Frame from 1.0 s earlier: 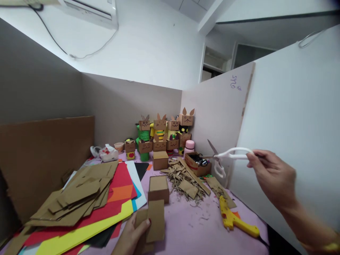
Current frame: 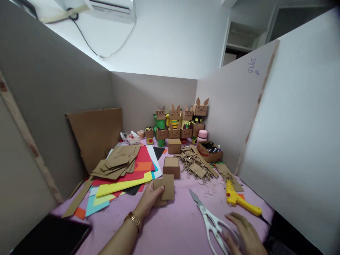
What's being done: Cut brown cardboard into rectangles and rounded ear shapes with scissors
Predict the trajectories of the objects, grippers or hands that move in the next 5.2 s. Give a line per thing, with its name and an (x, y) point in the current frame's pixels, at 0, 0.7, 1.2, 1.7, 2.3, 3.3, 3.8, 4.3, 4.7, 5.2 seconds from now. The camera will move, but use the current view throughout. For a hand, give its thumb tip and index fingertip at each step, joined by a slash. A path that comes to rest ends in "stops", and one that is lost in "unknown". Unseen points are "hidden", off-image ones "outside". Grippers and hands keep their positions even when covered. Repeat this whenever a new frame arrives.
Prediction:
white-handled scissors: (208, 217) (215, 223) (218, 217) (228, 215) hidden hidden (216, 213) stops
wider brown cardboard rectangle: (168, 187) (179, 217) (204, 238) (215, 227) hidden (212, 222) (201, 225) (199, 225) (193, 220) (195, 222)
narrower brown cardboard rectangle: (158, 191) (165, 207) (187, 224) (139, 219) (133, 222) stops
left hand: (166, 186)/(165, 181) (176, 214)/(172, 199) (203, 236)/(196, 221) (149, 205)/(142, 192) (166, 199)/(165, 193) (200, 219)/(199, 219) (197, 220)/(196, 226) (202, 231)/(198, 224) (193, 222)/(192, 218) (182, 223)/(182, 214)
right hand: (221, 234)/(219, 218) (223, 235)/(220, 220) (211, 233)/(212, 219) (220, 223)/(217, 207) unknown

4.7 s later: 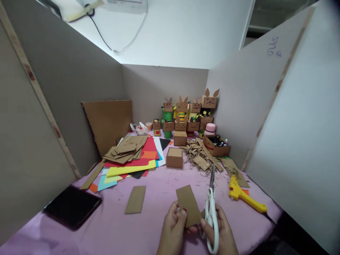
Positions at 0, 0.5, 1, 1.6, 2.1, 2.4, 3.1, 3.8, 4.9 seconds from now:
wider brown cardboard rectangle: (189, 205) (190, 207) (192, 209) (193, 206) (193, 206) (193, 206) (195, 212) (196, 216) (193, 207)
narrower brown cardboard rectangle: (135, 200) (135, 200) (143, 196) (175, 204) (175, 207) (175, 207) (185, 219) (184, 226) (174, 209)
left hand: (188, 207)/(188, 204) (177, 206)/(179, 199) (145, 200)/(145, 195) (177, 210)/(177, 201) (180, 219)/(179, 204) (179, 221)/(179, 202) (184, 220)/(186, 213) (183, 218)/(188, 209) (179, 211)/(180, 202)

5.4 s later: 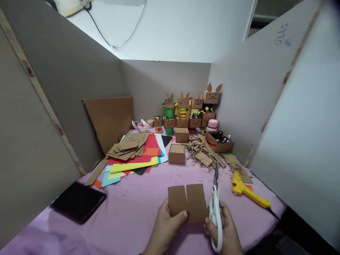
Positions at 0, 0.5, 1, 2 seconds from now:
wider brown cardboard rectangle: (197, 203) (197, 203) (197, 204) (195, 235)
narrower brown cardboard rectangle: (178, 203) (179, 202) (178, 202) (181, 210)
left hand: (190, 212)/(186, 196) (191, 213)/(186, 195) (191, 215)/(185, 195) (184, 244)/(193, 216)
right hand: (203, 214)/(212, 203) (202, 215)/(211, 202) (202, 216)/(211, 202) (209, 205)/(210, 203)

